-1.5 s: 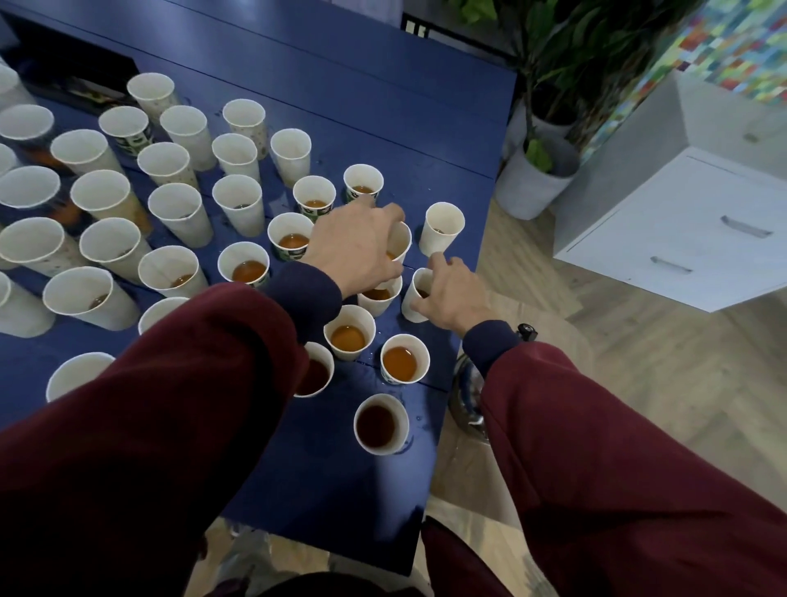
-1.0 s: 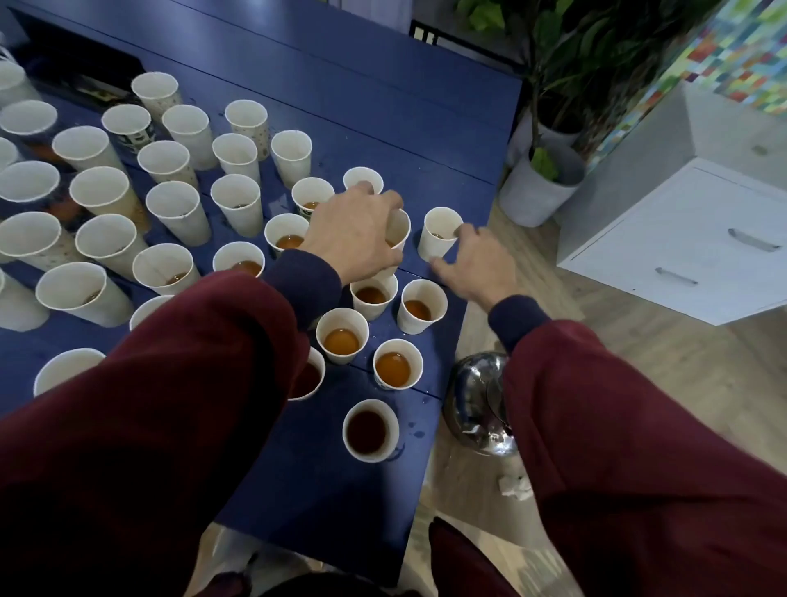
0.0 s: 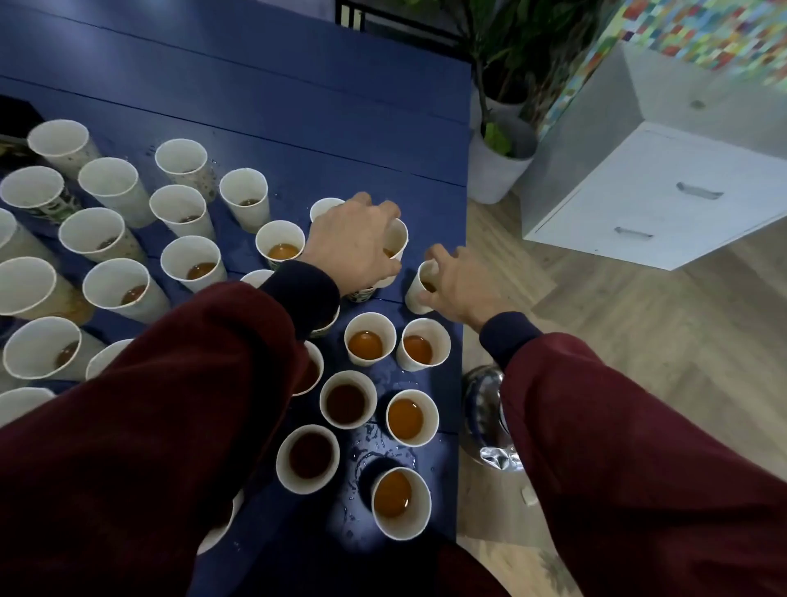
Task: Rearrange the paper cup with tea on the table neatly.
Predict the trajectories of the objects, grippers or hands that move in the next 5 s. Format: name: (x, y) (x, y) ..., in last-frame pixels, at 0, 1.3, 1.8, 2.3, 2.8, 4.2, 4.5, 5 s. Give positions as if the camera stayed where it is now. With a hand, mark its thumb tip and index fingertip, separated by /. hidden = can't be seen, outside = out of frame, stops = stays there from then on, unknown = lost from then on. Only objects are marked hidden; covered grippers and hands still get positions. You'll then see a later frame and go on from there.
white paper cup with tea: (391, 243) (400, 233) (438, 218) (437, 232) (433, 236) (438, 232) stops
white paper cup with tea: (307, 459) (307, 459) (307, 459) (307, 459) (307, 459) (307, 462) (301, 457) (321, 485)
green patterned paper cup: (362, 292) (362, 292) (362, 292) (378, 263) (376, 268) (374, 278) stops
left hand: (398, 256)/(392, 217) (408, 246)/(401, 204) (461, 222)/(436, 172) (390, 286)/(366, 243) (378, 289)/(368, 242) (279, 418)/(262, 389) (264, 449)/(258, 407) (327, 442)/(333, 390)
right hand: (421, 293)/(432, 262) (412, 284)/(452, 262) (416, 248)/(447, 187) (430, 239)/(452, 214) (422, 243)/(449, 219) (294, 486)/(329, 442) (277, 479)/(318, 439) (298, 512)/(338, 489)

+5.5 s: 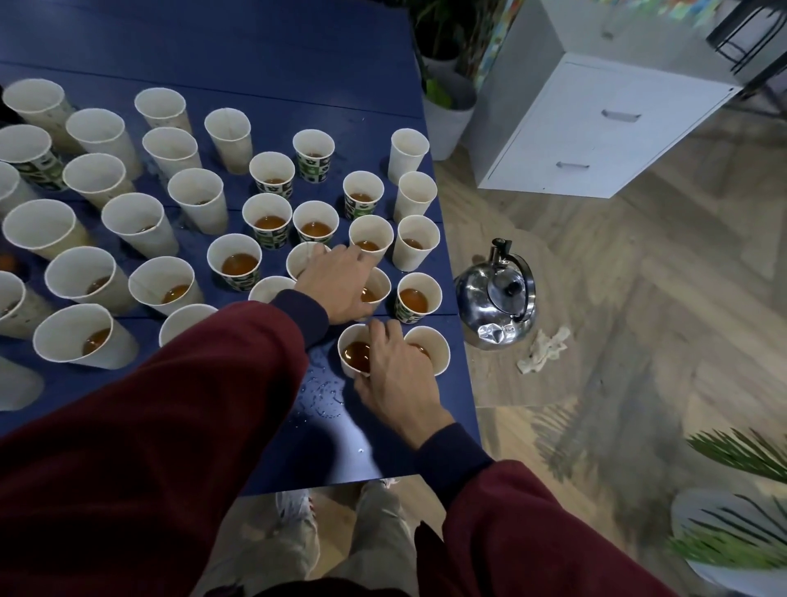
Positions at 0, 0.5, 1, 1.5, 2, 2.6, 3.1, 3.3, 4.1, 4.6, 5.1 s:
white paper cup with tea: (370, 238) (370, 238) (366, 242) (353, 240) (360, 239) stops
green patterned paper cup: (314, 155) (314, 155) (314, 155) (314, 155) (314, 155) (314, 155) (314, 155) (310, 155) (347, 152) (353, 150) (353, 150)
left hand: (374, 304)/(369, 265) (366, 272)/(339, 241) (326, 280)/(333, 243) (327, 236)/(317, 198) (320, 225)/(319, 196) (335, 224)/(322, 194) (329, 235)/(319, 192) (325, 230)/(319, 194) (324, 231)/(318, 191) (317, 239)/(310, 200) (325, 227)/(315, 187)
right hand: (361, 370)/(375, 327) (365, 323)/(393, 291) (358, 249)/(373, 215) (349, 241)/(360, 212) (338, 197)/(365, 182) (353, 208)/(341, 176) (323, 144)/(322, 113) (308, 165)/(297, 124) (340, 163)/(344, 135) (344, 188)/(359, 161) (341, 205)/(346, 169)

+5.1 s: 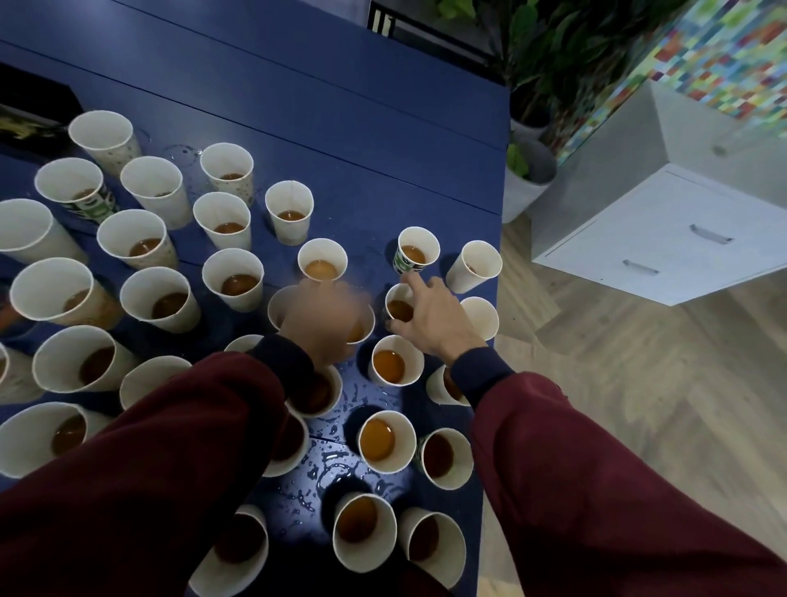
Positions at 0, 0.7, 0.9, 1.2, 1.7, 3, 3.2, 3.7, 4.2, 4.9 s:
green patterned paper cup: (322, 261) (322, 261) (322, 261) (322, 261) hidden (320, 258) (317, 258) (331, 270) (337, 284) (334, 291)
green patterned paper cup: (359, 322) (361, 323) (364, 321) (359, 289) (358, 244) (361, 232) stops
green patterned paper cup: (283, 308) (283, 308) (283, 308) (283, 308) (283, 308) (308, 310) (311, 310) (300, 312) (297, 311) (254, 300)
left hand: (360, 342)/(362, 292) (362, 343)/(364, 296) (363, 344)/(367, 296) (374, 320)/(357, 268) (371, 270)/(336, 213) (323, 311)/(295, 257) (310, 315)/(299, 272) (304, 326)/(286, 292) (301, 329)/(284, 292) (268, 325)/(245, 276)
right hand: (385, 321)/(402, 278) (379, 374)/(410, 342) (371, 372)/(413, 339) (370, 342)/(406, 286) (343, 287)/(365, 223) (336, 248)/(374, 241) (293, 262)/(345, 257) (309, 282)/(355, 265) (318, 301)/(365, 284) (274, 380)/(319, 360)

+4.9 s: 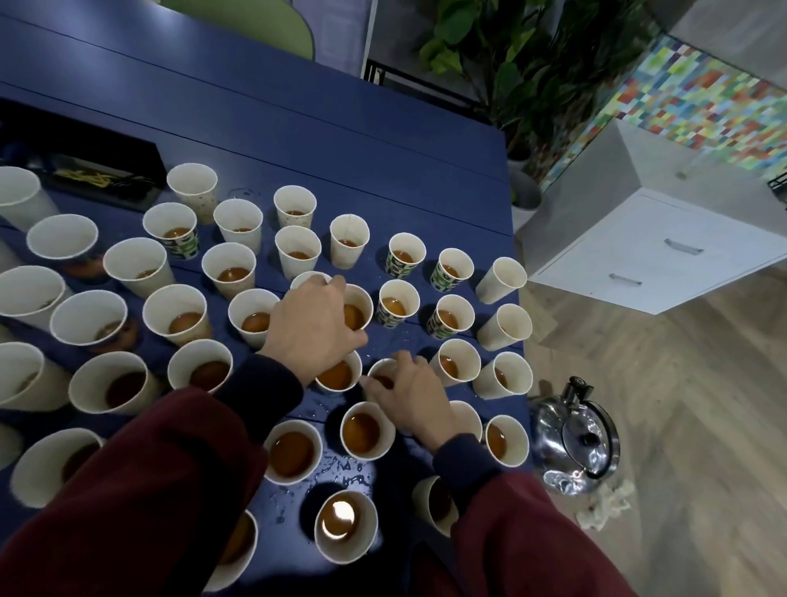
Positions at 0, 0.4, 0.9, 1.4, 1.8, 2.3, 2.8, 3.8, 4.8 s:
green patterned paper cup: (353, 309) (335, 323) (323, 303) (331, 289) (332, 284) (336, 281) (336, 304) (338, 369) (278, 426)
white paper cup with tea: (384, 379) (396, 348) (397, 357) (397, 357) (397, 357) (397, 357) (393, 355) stops
left hand: (366, 328)/(343, 290) (351, 344)/(327, 302) (339, 321)/(322, 280) (346, 306)/(328, 266) (346, 297)/(328, 257) (350, 295)/(332, 257) (353, 323)/(335, 285) (359, 383)/(326, 338) (304, 444)/(276, 389)
right hand: (362, 378)/(392, 361) (374, 354)/(406, 337) (394, 276)/(428, 281) (375, 307)/(403, 293) (385, 253)/(402, 225) (388, 254)/(410, 223) (375, 367)/(412, 347) (344, 457)/(362, 404) (346, 459)/(404, 431)

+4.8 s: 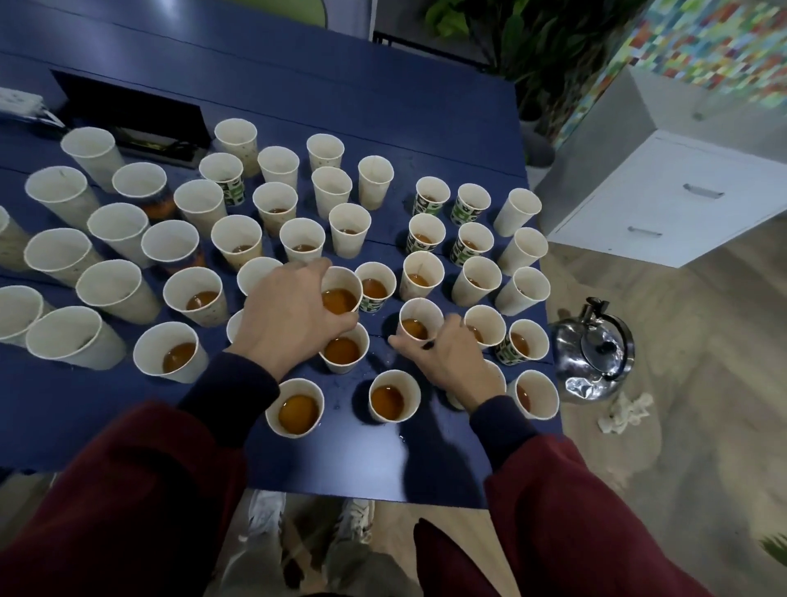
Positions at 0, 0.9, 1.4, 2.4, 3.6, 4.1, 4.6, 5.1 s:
green patterned paper cup: (339, 292) (308, 295) (274, 251) (273, 226) outside outside outside hidden
white paper cup with tea: (393, 396) (407, 377) stops
green patterned paper cup: (375, 286) (375, 286) (375, 286) (364, 266) outside outside outside hidden
left hand: (360, 309)/(333, 271) (334, 318)/(314, 283) (305, 278)/(293, 232) (305, 250)/(281, 208) outside outside (42, 237)/(43, 219) (313, 335)/(321, 306)
right hand: (391, 339)/(438, 326) (383, 386)/(424, 358) (352, 314)/(377, 287) (359, 288)/(364, 241) outside outside (146, 272)/(175, 254) (307, 385)/(345, 366)

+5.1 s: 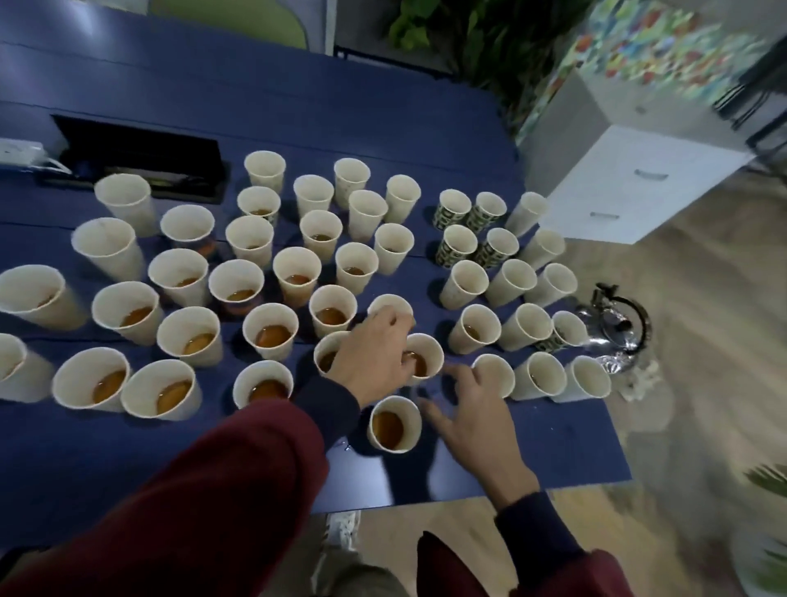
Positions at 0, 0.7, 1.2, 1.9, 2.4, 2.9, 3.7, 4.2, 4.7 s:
white paper cup with tea: (421, 358) (408, 351) (418, 321) (430, 323) (434, 325) (428, 328) stops
white paper cup with tea: (395, 425) (395, 425) (395, 425) (394, 417) (425, 369) (433, 375) stops
white paper cup with tea: (392, 246) (392, 246) (392, 246) (392, 246) (392, 246) (392, 246) (390, 243) (413, 274) (415, 283)
left hand: (413, 354)/(410, 325) (397, 316)/(393, 293) (394, 311)/(385, 278) (433, 339)/(427, 301) (422, 333)/(418, 305) (406, 311)/(415, 278) (375, 262)/(365, 238) (377, 264)/(366, 245) (378, 264)/(365, 246)
right hand: (417, 401)/(442, 378) (400, 367)/(416, 327) (401, 335)/(429, 294) (389, 440)/(399, 392) (416, 384)/(436, 352) (425, 368)/(452, 346) (374, 246)/(397, 221) (403, 271)/(418, 253) (397, 284)/(419, 259)

